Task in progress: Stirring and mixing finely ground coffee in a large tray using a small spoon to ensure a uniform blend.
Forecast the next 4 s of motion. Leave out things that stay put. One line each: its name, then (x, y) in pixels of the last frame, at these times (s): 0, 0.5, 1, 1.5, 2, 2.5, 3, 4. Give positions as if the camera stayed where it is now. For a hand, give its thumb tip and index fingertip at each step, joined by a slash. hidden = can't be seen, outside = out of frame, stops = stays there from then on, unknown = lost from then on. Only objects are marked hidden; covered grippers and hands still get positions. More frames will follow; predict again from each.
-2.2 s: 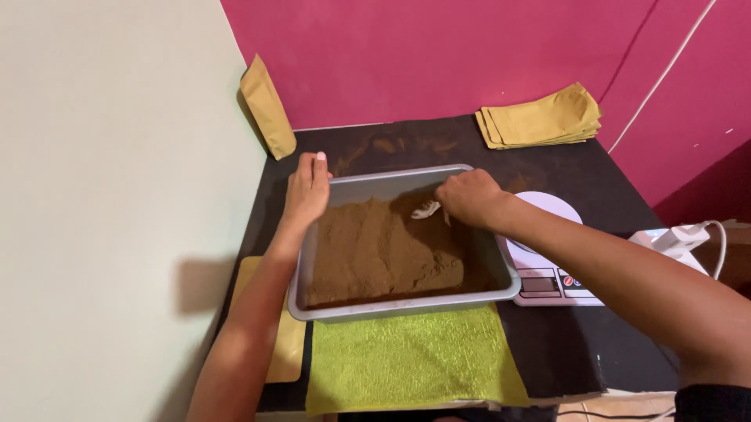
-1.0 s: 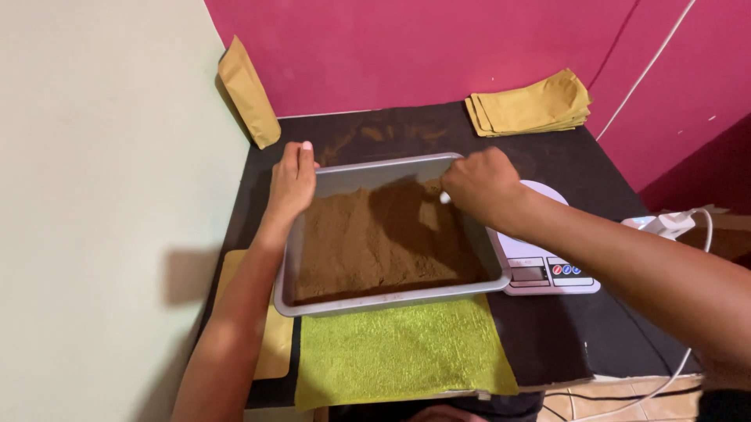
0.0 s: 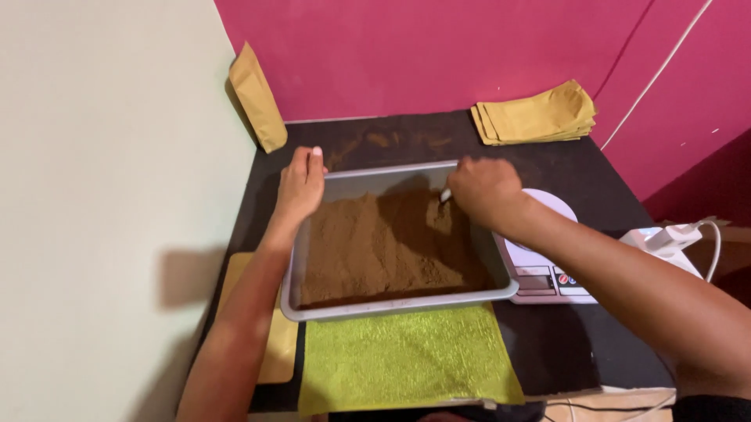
small white plastic spoon: (446, 195) (486, 257) (453, 196) (483, 268) (439, 188) (423, 255) (387, 268) (382, 194)
left hand: (316, 150)/(321, 160) (316, 151)/(323, 162) (314, 150)/(321, 161) (316, 150)/(322, 161) (315, 150)/(322, 160) (316, 150)/(322, 160) (315, 150)/(322, 160) (362, 154)/(355, 168)
right hand: (466, 180)/(467, 185) (515, 234)/(517, 244) (464, 172)/(468, 182) (502, 244)/(512, 254) (459, 174)/(462, 179) (443, 243)/(446, 244) (402, 262)/(411, 262) (404, 189)/(400, 190)

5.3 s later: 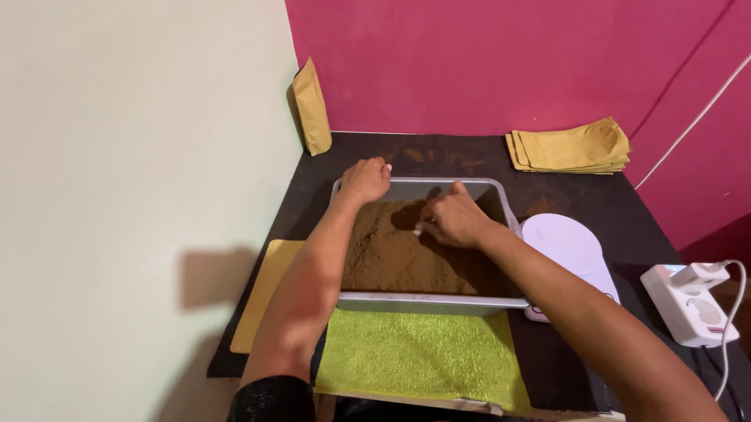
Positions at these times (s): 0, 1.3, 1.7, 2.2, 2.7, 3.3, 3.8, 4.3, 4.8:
small white plastic spoon: (419, 231) (408, 238) (406, 227) (396, 226) (396, 229) (419, 237) (431, 221) (436, 235) (436, 221)
right hand: (423, 227)/(426, 226) (411, 236)/(418, 232) (419, 217)/(426, 215) (411, 218)/(418, 216) (409, 223)/(418, 220) (421, 232)/(427, 231) (440, 211)/(445, 209) (438, 227)/(443, 226) (445, 211)/(450, 206)

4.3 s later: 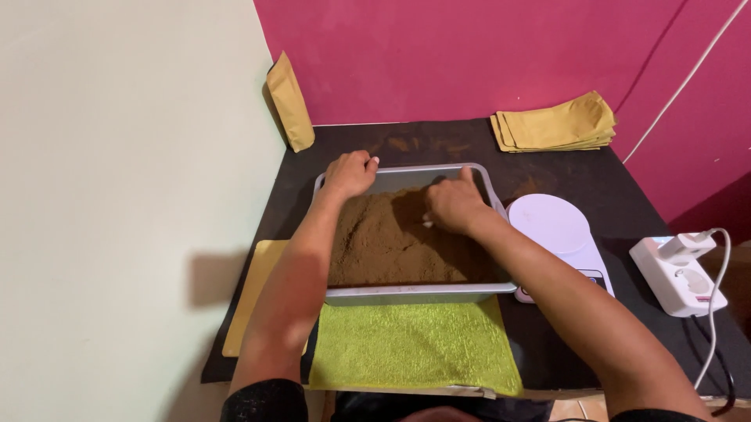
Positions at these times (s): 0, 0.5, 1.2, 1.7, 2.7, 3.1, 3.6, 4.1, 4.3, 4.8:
small white plastic spoon: (428, 223) (427, 209) (423, 213) (423, 218) (426, 223) (398, 219) (371, 224) (360, 222) (361, 218) (371, 241)
left hand: (374, 160)/(369, 172) (372, 161)/(368, 168) (371, 164)/(367, 171) (372, 163)/(367, 170) (369, 162)/(368, 170) (356, 165)/(348, 169) (367, 158)/(360, 167) (351, 165)/(356, 150) (357, 176)/(361, 169) (358, 171)/(361, 169)
right hand: (430, 215)/(435, 214) (435, 198)/(440, 193) (430, 198)/(435, 200) (435, 204)/(436, 205) (431, 216)/(432, 218) (406, 208)/(413, 205) (379, 218)/(379, 215) (371, 212)/(374, 214) (375, 205)/(374, 209) (376, 229)/(377, 230)

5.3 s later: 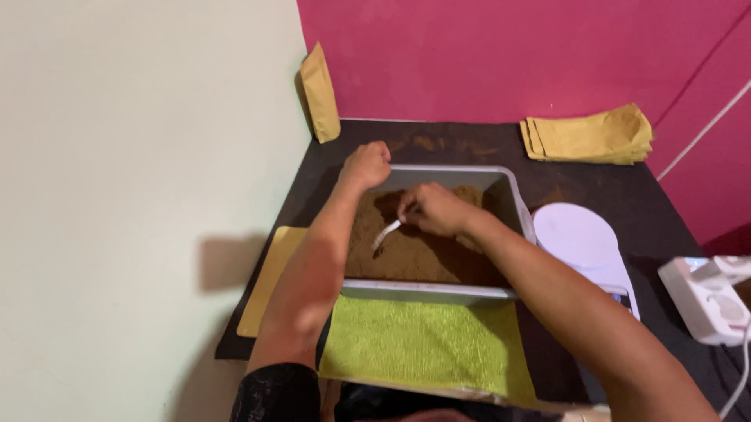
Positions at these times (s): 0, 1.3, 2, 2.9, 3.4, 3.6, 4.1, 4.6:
small white plastic spoon: (391, 229) (403, 240) (424, 244) (443, 243) (451, 244) (461, 256) (490, 255) (508, 259)
left hand: (383, 164)/(387, 162) (380, 163)/(384, 162) (379, 162)/(385, 162) (380, 161)/(384, 161) (420, 163)/(411, 175) (423, 163)/(412, 177) (429, 165)/(417, 177) (429, 166)/(418, 178)
right hand: (399, 220)/(399, 217) (418, 224)/(412, 223) (433, 234)/(429, 228) (448, 233)/(447, 220) (452, 231)/(456, 220) (465, 244)/(463, 235) (495, 231)/(501, 229) (509, 221)/(511, 229)

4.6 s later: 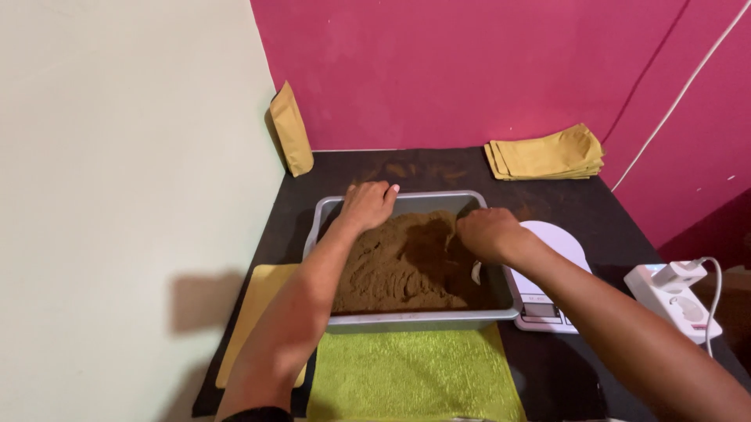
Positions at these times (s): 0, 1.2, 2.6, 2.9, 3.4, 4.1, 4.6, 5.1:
small white plastic spoon: (476, 270) (472, 268) (403, 260) (390, 263) (365, 265) (337, 278) (363, 279) (404, 276)
left hand: (396, 189)/(387, 200) (422, 201)/(431, 188) (361, 186)/(353, 200) (357, 182)/(354, 200) (353, 175)/(353, 195) (348, 167)/(355, 186) (353, 173)/(355, 190) (359, 181)/(357, 197)
right hand: (474, 234)/(477, 242) (472, 247)/(474, 246) (408, 251)/(406, 249) (399, 252)/(400, 251) (371, 258)/(372, 261) (348, 268)/(346, 281) (392, 267)/(388, 275) (429, 267)/(424, 271)

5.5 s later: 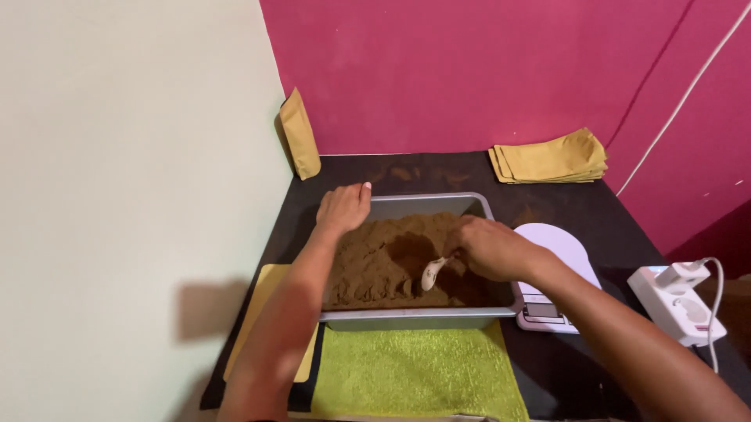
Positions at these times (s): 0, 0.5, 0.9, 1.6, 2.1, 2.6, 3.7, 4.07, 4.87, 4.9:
small white plastic spoon: (434, 270) (476, 257) (476, 277) (457, 270) (440, 267) (415, 275) (341, 286) (351, 285) (411, 287) (413, 286)
left hand: (368, 187)/(362, 202) (366, 183)/(362, 201) (363, 183)/(362, 199) (364, 183)/(361, 200) (364, 182)/(362, 200) (365, 180)/(363, 198) (348, 167)/(358, 186) (350, 170)/(358, 187) (358, 180)/(358, 198) (358, 180)/(358, 197)
right hand: (454, 255)/(450, 260) (493, 236)/(490, 247) (479, 249)/(481, 259) (478, 253)/(473, 260) (457, 254)/(459, 258) (427, 260)/(433, 270) (348, 272)/(354, 284) (371, 268)/(378, 280) (439, 275)/(439, 279) (442, 278)/(442, 281)

